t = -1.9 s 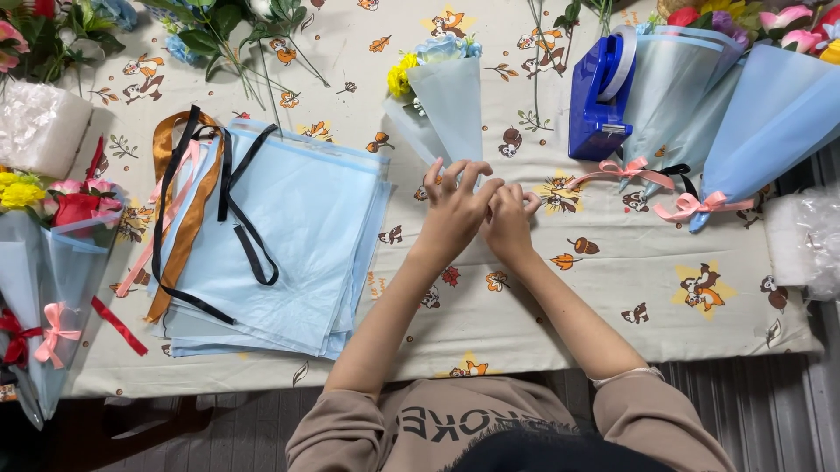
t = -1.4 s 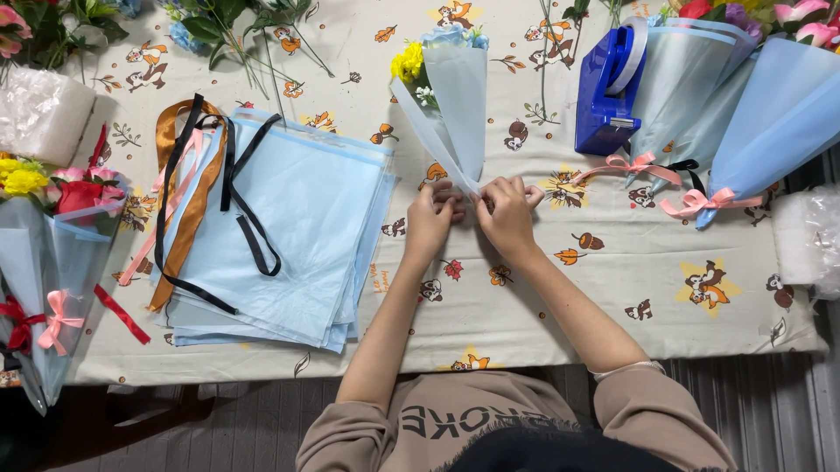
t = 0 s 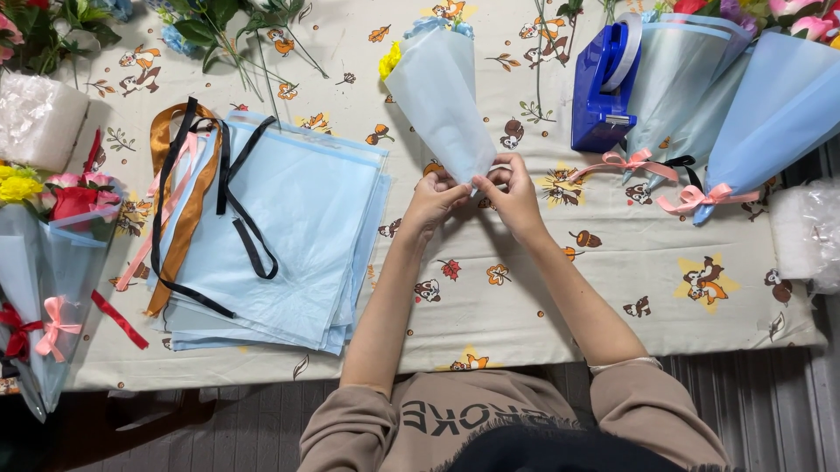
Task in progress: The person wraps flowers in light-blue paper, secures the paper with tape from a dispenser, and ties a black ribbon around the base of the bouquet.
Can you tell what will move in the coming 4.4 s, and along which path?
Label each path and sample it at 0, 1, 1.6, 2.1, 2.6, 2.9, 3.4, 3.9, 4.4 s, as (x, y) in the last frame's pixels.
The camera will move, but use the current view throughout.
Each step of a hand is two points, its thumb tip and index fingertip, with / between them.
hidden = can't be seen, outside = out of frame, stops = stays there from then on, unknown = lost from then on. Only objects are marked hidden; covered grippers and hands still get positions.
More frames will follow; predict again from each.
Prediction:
left hand: (476, 189)/(457, 175) (482, 191)/(460, 176) (481, 196)/(458, 177) (488, 189)/(462, 175) (381, 132)/(369, 109) (385, 120)/(381, 104) (386, 118)/(385, 115) (396, 127)/(386, 122) (486, 177)/(490, 169)
right hand: (476, 178)/(489, 165) (476, 186)/(492, 166) (481, 190)/(496, 179) (479, 202)/(503, 186) (508, 191)/(523, 183) (509, 188)/(526, 183) (513, 190)/(531, 184) (513, 190)/(534, 187) (487, 182)/(512, 177)

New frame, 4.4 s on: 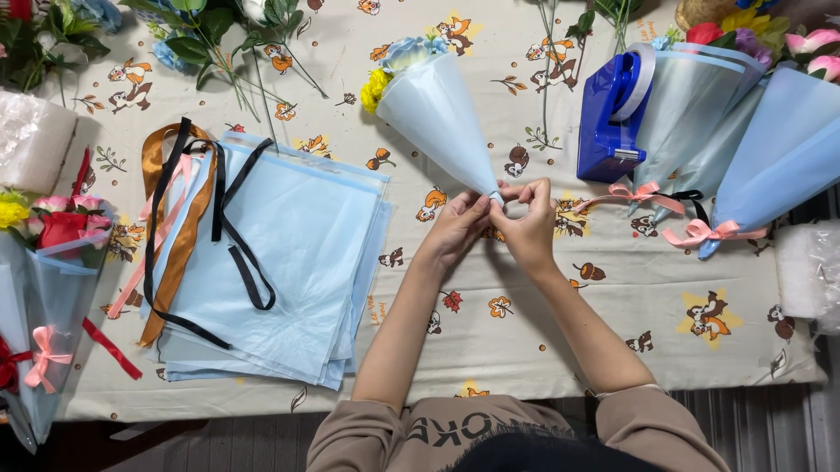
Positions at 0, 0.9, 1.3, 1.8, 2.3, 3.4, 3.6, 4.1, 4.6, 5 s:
bouquet of yellow and blue flowers in light-blue paper: (430, 115) (429, 120) (458, 121) (435, 109) (432, 111) stops
left hand: (491, 196)/(495, 186) (486, 204)/(485, 192) (506, 210)/(501, 200) (474, 201)/(478, 193) (465, 203)/(466, 195) (468, 205)/(469, 197) stops
right hand: (493, 203)/(520, 199) (492, 209)/(504, 202) (512, 220)/(521, 201) (476, 208)/(490, 196) (645, 136)/(648, 129) (624, 176)/(630, 187) (626, 183)/(629, 192) (633, 159)/(624, 172) (480, 189)/(491, 199) (478, 194)/(487, 198)

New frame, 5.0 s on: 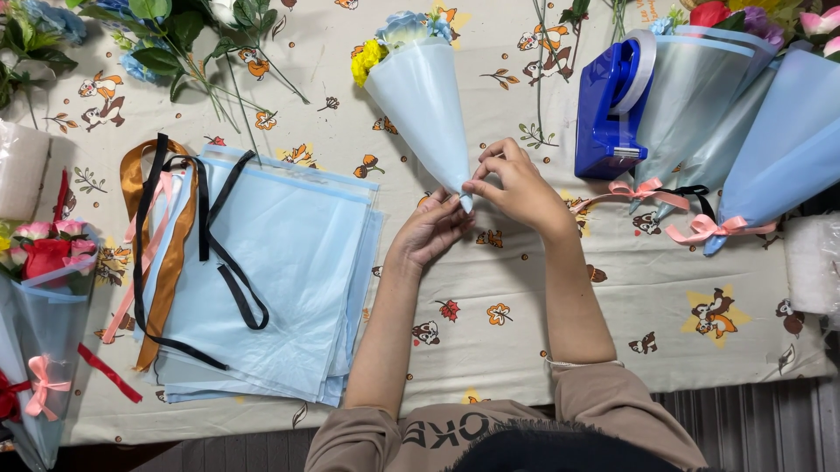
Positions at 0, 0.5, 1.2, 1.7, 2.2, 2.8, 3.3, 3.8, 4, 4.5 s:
left hand: (459, 199)/(464, 184) (459, 200)/(465, 186) (459, 198)/(459, 177) (462, 198)/(462, 177) (464, 199)/(463, 189) (466, 200)/(465, 196) (471, 200)/(470, 194) (472, 198)/(474, 197) stops
right hand: (467, 185)/(478, 188) (474, 188)/(470, 175) (470, 189)/(469, 168) (470, 191)/(474, 185) (479, 191)/(473, 190) (482, 189)/(480, 193) (481, 191)/(484, 189) (486, 192)/(492, 190) stops

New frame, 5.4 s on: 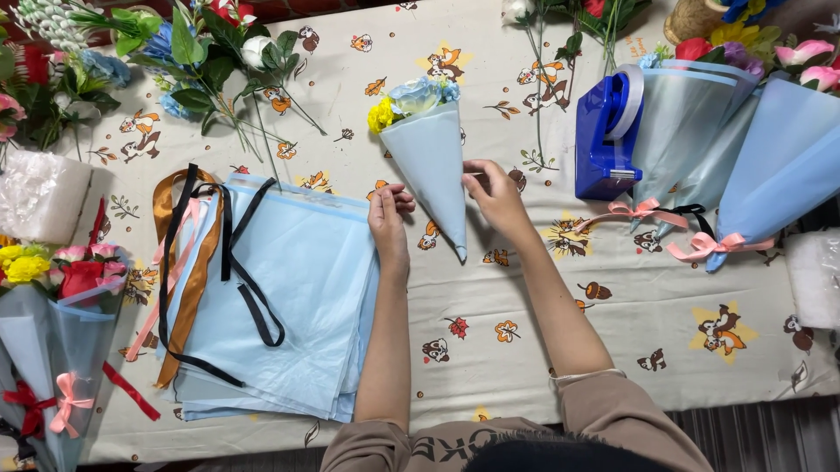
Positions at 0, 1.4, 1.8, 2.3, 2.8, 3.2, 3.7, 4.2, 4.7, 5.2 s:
bouquet of yellow and blue flowers in light-blue paper: (428, 160) (447, 158) (456, 170) (453, 170) (449, 171) (449, 172) (449, 174) (451, 177) stops
left hand: (385, 190)/(401, 188) (409, 148)/(396, 121) (414, 147)/(407, 125) (414, 148)/(401, 125) (454, 161)/(407, 124) (452, 162)/(407, 126) (402, 154)/(406, 136) (399, 153)/(403, 135) (410, 147)/(407, 138) (404, 148)/(398, 141)
right hand: (465, 176)/(464, 165) (488, 149)/(489, 124) (515, 142)/(506, 129) (504, 140)/(494, 118) (463, 156)/(479, 119) (459, 157)/(477, 120) (488, 147)/(485, 148) (487, 149)/(486, 153) stops

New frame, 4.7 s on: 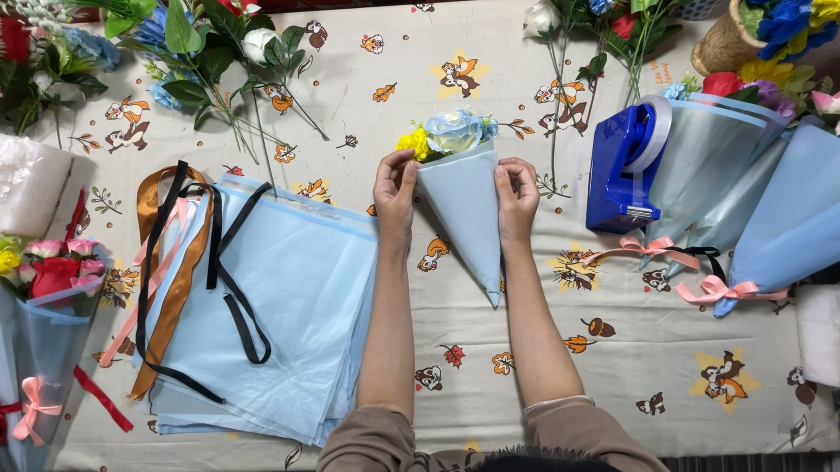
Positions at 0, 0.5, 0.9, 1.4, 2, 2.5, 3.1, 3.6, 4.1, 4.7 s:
bouquet of yellow and blue flowers in light-blue paper: (463, 199) (461, 196) (459, 197) (459, 194) (455, 195) (455, 194) (415, 216) stops
black ribbon: (232, 283) (232, 283) (232, 283) (232, 283) (232, 283) (232, 283) (232, 283) (232, 283) (232, 283) (199, 222)
left hand: (413, 161)/(410, 150) (406, 161)/(400, 151) (400, 169)/(388, 155) (425, 176)/(392, 154) (427, 173)/(398, 145) (423, 169)/(400, 135) (378, 165)/(383, 152) (315, 174)/(326, 170) (207, 244)/(183, 238) (213, 229)/(206, 229)
right hand: (500, 167)/(499, 172) (502, 166)/(501, 171) (510, 165)/(505, 156) (496, 166)/(496, 138) unknown

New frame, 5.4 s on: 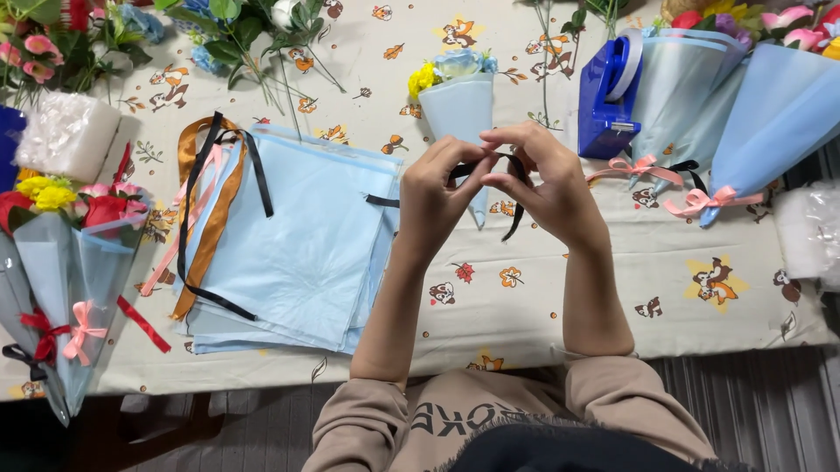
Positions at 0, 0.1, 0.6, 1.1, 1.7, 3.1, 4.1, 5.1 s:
black ribbon: (483, 163) (494, 163) (495, 167) (506, 158) (504, 175) (491, 181) (482, 190) (481, 172)
left hand: (495, 157)/(488, 161) (500, 162)/(493, 165) (472, 168)/(470, 171) (445, 168)/(444, 170) (480, 184)/(478, 183) (458, 185)/(460, 181) (479, 191)/(478, 188) (382, 158)/(382, 161)
right hand: (482, 173)/(486, 134) (489, 171)/(491, 143) (519, 160)/(514, 161) (641, 132)/(636, 136) (571, 157)/(570, 132) (523, 182)/(519, 189) (480, 198)/(478, 197) (528, 181)/(528, 186)

